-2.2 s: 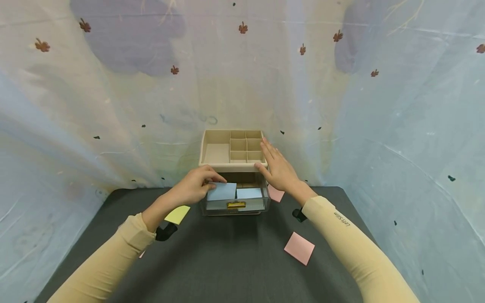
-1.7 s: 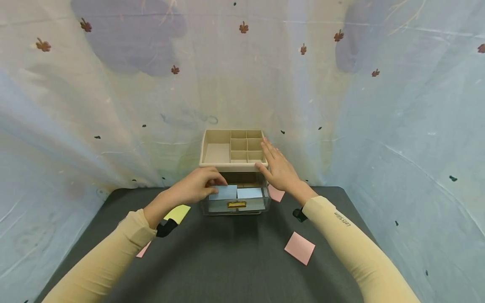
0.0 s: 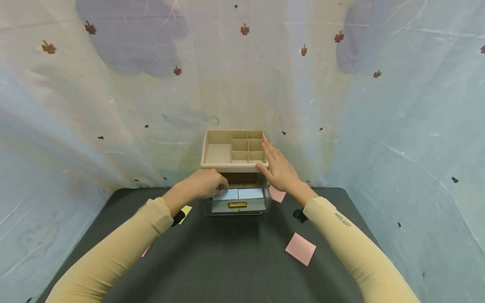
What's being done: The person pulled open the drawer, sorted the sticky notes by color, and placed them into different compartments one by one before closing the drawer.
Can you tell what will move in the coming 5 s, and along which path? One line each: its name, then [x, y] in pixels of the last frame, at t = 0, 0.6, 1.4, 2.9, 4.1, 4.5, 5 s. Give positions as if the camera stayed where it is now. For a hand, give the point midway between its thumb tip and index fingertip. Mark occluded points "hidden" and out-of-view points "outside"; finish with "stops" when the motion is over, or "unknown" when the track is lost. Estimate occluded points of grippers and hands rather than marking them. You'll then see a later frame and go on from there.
left hand: [220, 194] [224, 190] [227, 186] [241, 226] [234, 207] [233, 205] [233, 202]

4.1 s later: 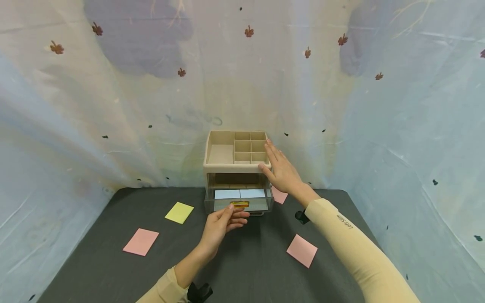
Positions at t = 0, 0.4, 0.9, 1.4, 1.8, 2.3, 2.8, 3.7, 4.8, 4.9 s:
clear drawer with gold handle: [239, 196] [239, 195] [239, 193] [238, 190] [238, 188] [238, 185] [238, 183] stops
left hand: [236, 207] [236, 206] [236, 202] [235, 198] [236, 195] [236, 191] [235, 187] [234, 181] [236, 184] [237, 188]

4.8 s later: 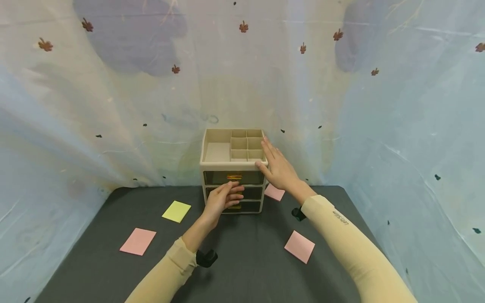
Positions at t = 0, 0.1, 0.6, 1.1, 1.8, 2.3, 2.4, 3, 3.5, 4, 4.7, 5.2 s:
clear drawer with gold handle: [234, 194] [234, 194] [234, 194] [235, 193] [234, 193] [235, 195] [234, 195] [234, 200] [234, 207] [234, 212] stops
left hand: [233, 182] [233, 186] [232, 196] [230, 196] [230, 194] [230, 198] [230, 199] [229, 206] [229, 215] [230, 224] [230, 228] [225, 233]

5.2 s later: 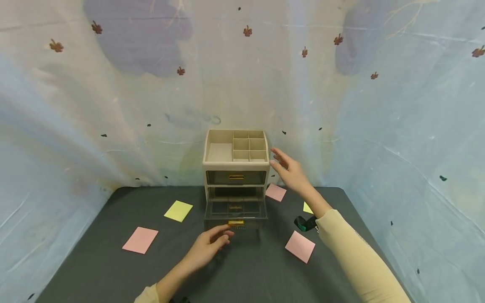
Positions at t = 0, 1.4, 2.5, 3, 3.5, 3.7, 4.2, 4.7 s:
pink sticky note pad: [300, 247] [300, 247] [300, 246] [300, 246] [299, 249] [299, 248] [297, 248] [298, 237]
left hand: [227, 232] [210, 159] unknown
right hand: [269, 155] [306, 237] [302, 246] [302, 247] [302, 244] [303, 242] [302, 241] [303, 230]

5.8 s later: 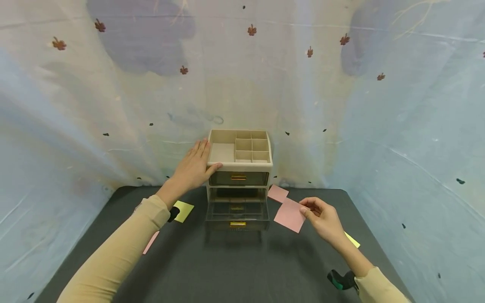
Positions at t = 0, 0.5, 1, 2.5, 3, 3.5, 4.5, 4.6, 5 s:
pink sticky note pad: [291, 215] [277, 205] [260, 204] [224, 209] [222, 214] stops
right hand: [298, 207] [283, 198] [266, 196] [225, 202] [222, 206] [222, 208] [222, 210] [222, 209] [222, 205]

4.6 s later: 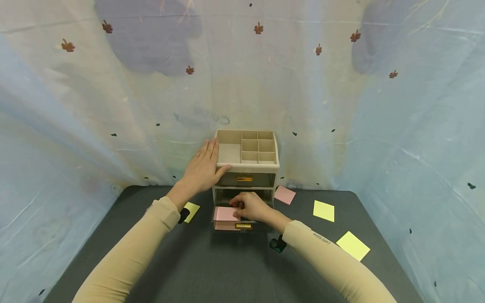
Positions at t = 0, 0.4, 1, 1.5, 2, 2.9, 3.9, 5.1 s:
right hand: [228, 210] [228, 206] [238, 196] [261, 189] [281, 189] [292, 192] [284, 192] [283, 198]

